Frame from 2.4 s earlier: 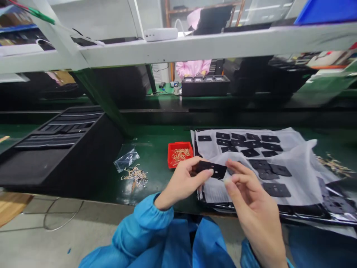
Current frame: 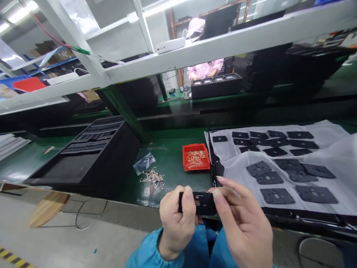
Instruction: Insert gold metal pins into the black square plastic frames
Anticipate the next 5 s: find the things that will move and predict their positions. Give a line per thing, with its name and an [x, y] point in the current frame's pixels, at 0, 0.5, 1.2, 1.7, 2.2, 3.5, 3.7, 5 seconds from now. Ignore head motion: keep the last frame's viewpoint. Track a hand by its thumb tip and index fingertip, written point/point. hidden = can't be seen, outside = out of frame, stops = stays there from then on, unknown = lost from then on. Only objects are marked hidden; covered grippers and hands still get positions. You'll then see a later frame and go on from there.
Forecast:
black plastic frame: [199, 203] [207, 219] [214, 259] [193, 184] hidden hidden hidden hidden
gold metal pin: hidden hidden hidden hidden hidden [154, 189] [156, 191] [146, 173]
left hand: [187, 190]/[196, 208] [200, 229]/[202, 209] outside/[210, 253] [180, 173]/[186, 178] [163, 135]/[161, 132] [148, 188]/[155, 185] [151, 189]/[158, 186] [131, 170]/[153, 148]
right hand: [217, 196]/[217, 180] [222, 210]/[217, 219] [232, 248]/[225, 254] [213, 199]/[209, 193] [184, 200]/[183, 206] [156, 187]/[156, 195] [156, 188]/[157, 197] [187, 172]/[191, 167]

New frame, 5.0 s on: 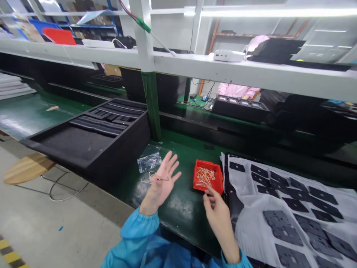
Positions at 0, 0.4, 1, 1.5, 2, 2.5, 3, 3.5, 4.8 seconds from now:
black plastic frame: [237, 167] [237, 167] [239, 165] [244, 156] [219, 166] [219, 209] [214, 223] [212, 227] [202, 235]
gold metal pin: [162, 179] [189, 207] [251, 246] [283, 236] [256, 212] [230, 219] [223, 220] hidden hidden
left hand: [151, 173]/[172, 151] [185, 210]/[200, 171] [240, 164]/[239, 157] [244, 153]/[240, 148] [223, 164]/[218, 158] [231, 222]/[228, 220] [221, 226]/[221, 218] [218, 222]/[218, 220] [194, 222]/[201, 232]
right hand: [203, 193]/[205, 188] [196, 199]/[191, 211] [261, 251]/[251, 251] [296, 245]/[289, 243] [261, 218]/[259, 216] [237, 225]/[235, 220] [229, 224]/[226, 225] [226, 225]/[224, 229] [213, 239]/[224, 217]

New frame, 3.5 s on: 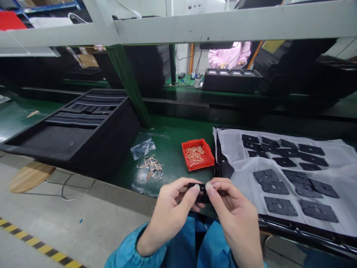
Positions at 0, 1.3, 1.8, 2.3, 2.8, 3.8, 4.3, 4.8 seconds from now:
black plastic frame: [200, 193] [192, 203] [188, 218] [192, 263] outside outside [184, 140] hidden
left hand: [202, 187]/[204, 186] [178, 190]/[188, 198] [171, 194]/[181, 206] outside/[198, 245] outside outside [184, 138]/[189, 141] [161, 130]/[159, 126]
right hand: [209, 188]/[209, 192] [197, 202]/[209, 182] [204, 213]/[208, 202] [209, 235]/[209, 247] [216, 260]/[215, 257] outside unknown

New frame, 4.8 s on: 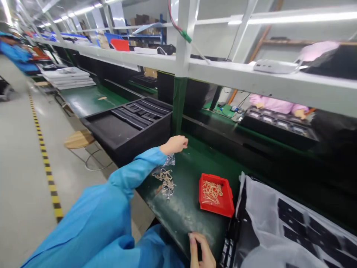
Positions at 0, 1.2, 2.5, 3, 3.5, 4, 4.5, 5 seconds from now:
black plastic frame: outside outside outside outside outside outside [220, 223] [208, 244]
gold metal pin: hidden [181, 200] [188, 205] [198, 210] [204, 223] [217, 236] [238, 258] [214, 242]
left hand: [188, 150]/[187, 146] [184, 193]/[186, 193] [186, 195]/[186, 199] [198, 199]/[199, 200] [243, 210]/[245, 211] [315, 266]/[300, 256] [220, 223]/[210, 211] [216, 253]/[216, 245]

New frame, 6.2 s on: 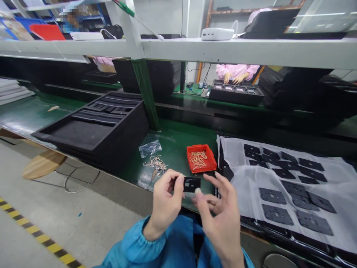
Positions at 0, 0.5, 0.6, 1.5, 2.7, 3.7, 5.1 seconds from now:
black plastic frame: [189, 185] [190, 190] [190, 190] [197, 195] [204, 228] [214, 260] [216, 267]
left hand: [184, 176]/[185, 184] [191, 183]/[188, 189] [190, 183]/[187, 190] [189, 196]/[195, 198] [197, 256]/[199, 239] outside outside
right hand: [198, 193]/[212, 174] [199, 183]/[197, 181] [199, 184]/[196, 183] [206, 193]/[202, 196] [209, 222]/[209, 232] outside outside/[225, 264]

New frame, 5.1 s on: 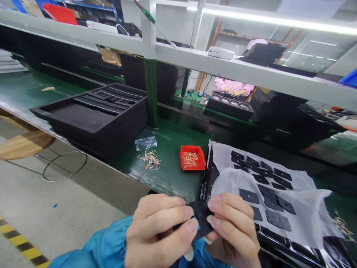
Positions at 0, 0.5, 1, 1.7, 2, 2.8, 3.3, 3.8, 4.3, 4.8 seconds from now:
black plastic frame: [200, 219] [173, 126] hidden hidden hidden hidden hidden hidden hidden hidden
gold metal pin: hidden hidden hidden hidden [142, 156] [155, 159] [156, 159] [161, 161] stops
left hand: [193, 236]/[193, 226] [172, 126]/[170, 127] [159, 132]/[158, 129] [143, 156]/[142, 153] [144, 153]/[144, 152] [154, 153]/[155, 154] [157, 154]/[157, 157] [159, 159]/[160, 158] [159, 159]/[161, 160] [158, 156]/[162, 161]
right hand: [212, 228]/[206, 223] [190, 204]/[183, 199] [179, 200]/[176, 206] [159, 203]/[158, 209] [154, 179]/[153, 185] [155, 159]/[155, 160] [155, 159]/[155, 159] [157, 162]/[157, 161] stops

